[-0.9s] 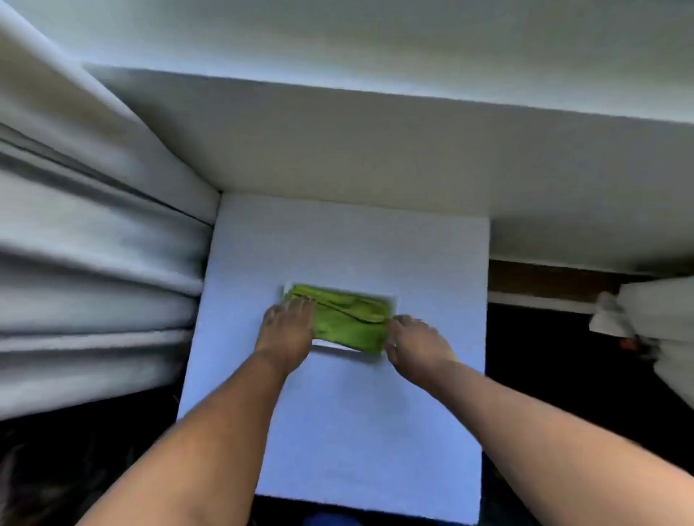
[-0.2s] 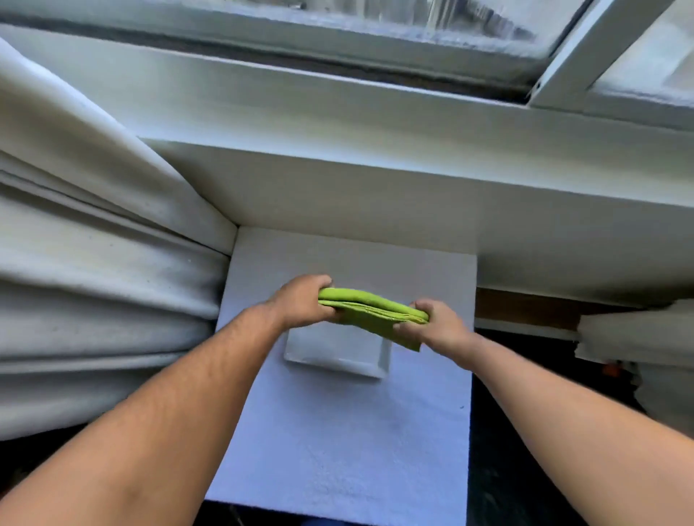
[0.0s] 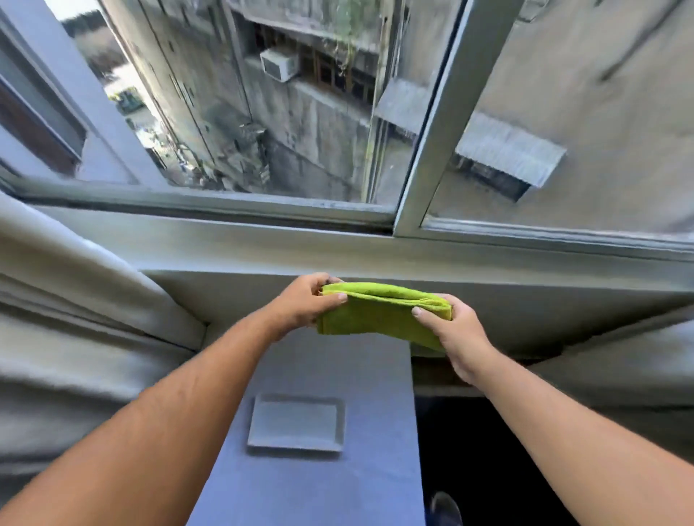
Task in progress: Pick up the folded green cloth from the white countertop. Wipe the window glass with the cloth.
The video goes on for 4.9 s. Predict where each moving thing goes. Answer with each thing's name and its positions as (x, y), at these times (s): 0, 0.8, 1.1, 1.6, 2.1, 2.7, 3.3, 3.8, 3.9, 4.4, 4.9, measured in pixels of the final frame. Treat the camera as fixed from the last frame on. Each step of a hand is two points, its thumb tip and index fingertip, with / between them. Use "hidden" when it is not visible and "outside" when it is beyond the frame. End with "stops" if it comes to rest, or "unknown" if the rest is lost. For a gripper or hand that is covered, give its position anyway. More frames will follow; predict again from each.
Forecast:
folded green cloth: (382, 309) hidden outside hidden hidden hidden hidden hidden hidden hidden hidden

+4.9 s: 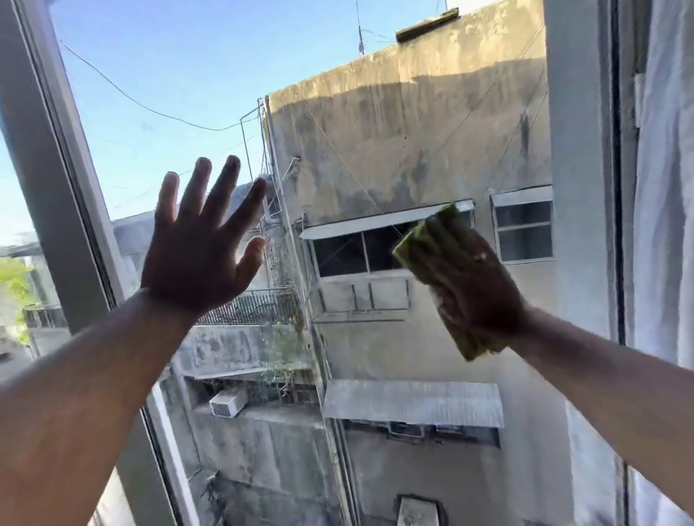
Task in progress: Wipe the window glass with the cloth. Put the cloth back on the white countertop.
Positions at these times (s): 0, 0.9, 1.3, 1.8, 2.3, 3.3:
folded green cloth: (455, 282) (406, 317) (507, 239) (325, 287) (365, 317) (310, 410)
left hand: (255, 233)/(253, 177) (289, 241)/(282, 180) (251, 234)/(232, 171) (227, 234)/(227, 173) (225, 238)/(226, 176) (265, 402)/(254, 361)
right hand: (434, 268)/(412, 237) (380, 302)/(392, 253) (489, 225)/(488, 178) (308, 292)/(261, 261) (359, 318)/(308, 313) (322, 391)/(318, 353)

